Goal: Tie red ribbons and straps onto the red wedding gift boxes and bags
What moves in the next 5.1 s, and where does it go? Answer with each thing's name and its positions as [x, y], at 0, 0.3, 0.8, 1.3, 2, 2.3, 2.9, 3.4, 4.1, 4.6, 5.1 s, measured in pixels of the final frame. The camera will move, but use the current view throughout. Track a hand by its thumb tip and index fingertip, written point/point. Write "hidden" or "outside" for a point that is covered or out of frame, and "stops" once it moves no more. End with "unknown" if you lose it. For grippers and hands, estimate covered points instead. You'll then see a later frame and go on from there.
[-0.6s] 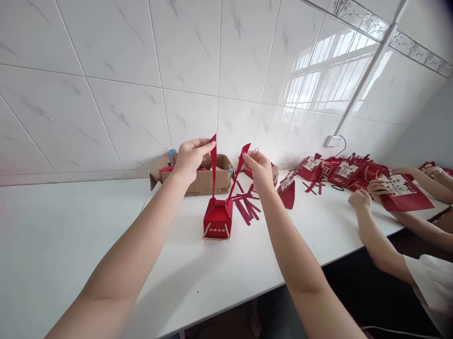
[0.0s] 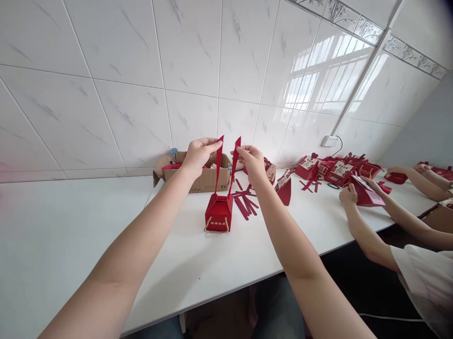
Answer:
red satin ribbon: [219, 172] [225, 162] [222, 162] [224, 167] [229, 169] [230, 173] [224, 168] [224, 168] [221, 201] stops
left hand: [225, 142]/[222, 143] [231, 144]/[228, 144] [229, 148]/[223, 136] [229, 150]/[222, 151] [229, 161]/[226, 161] [227, 169]/[227, 170] [230, 154]/[232, 155] [223, 156]/[224, 159] [183, 193]/[178, 195] [180, 196]/[177, 200] [191, 200]/[187, 192]
right hand: [236, 146]/[239, 152] [227, 149]/[231, 152] [220, 149]/[224, 154] [225, 151]/[223, 152] [229, 151]/[227, 150] [226, 158]/[228, 161] [229, 160]/[222, 164] [237, 165]/[236, 169] [273, 204]/[273, 208] [275, 205]/[275, 210] [265, 194]/[264, 186]

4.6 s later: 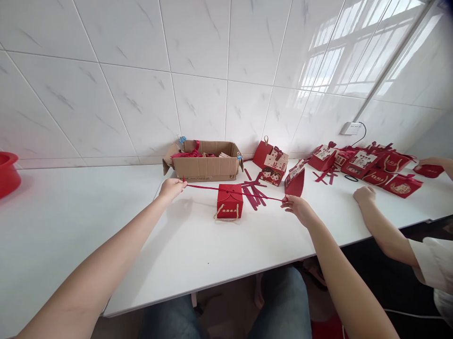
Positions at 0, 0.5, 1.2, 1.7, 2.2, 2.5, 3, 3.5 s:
left hand: [189, 184]/[186, 187] [200, 188]/[196, 180] [223, 191]/[218, 191] [223, 192]/[217, 195] [224, 195]/[218, 196] [229, 199]/[222, 199] [233, 193]/[227, 188] [234, 179]/[230, 184]
right hand: [286, 196]/[285, 200] [276, 183]/[275, 176] [229, 192]/[230, 193] [231, 189]/[232, 192] [239, 193]/[244, 201] [242, 189]/[239, 190] [237, 189]/[233, 183] [234, 190]/[234, 194]

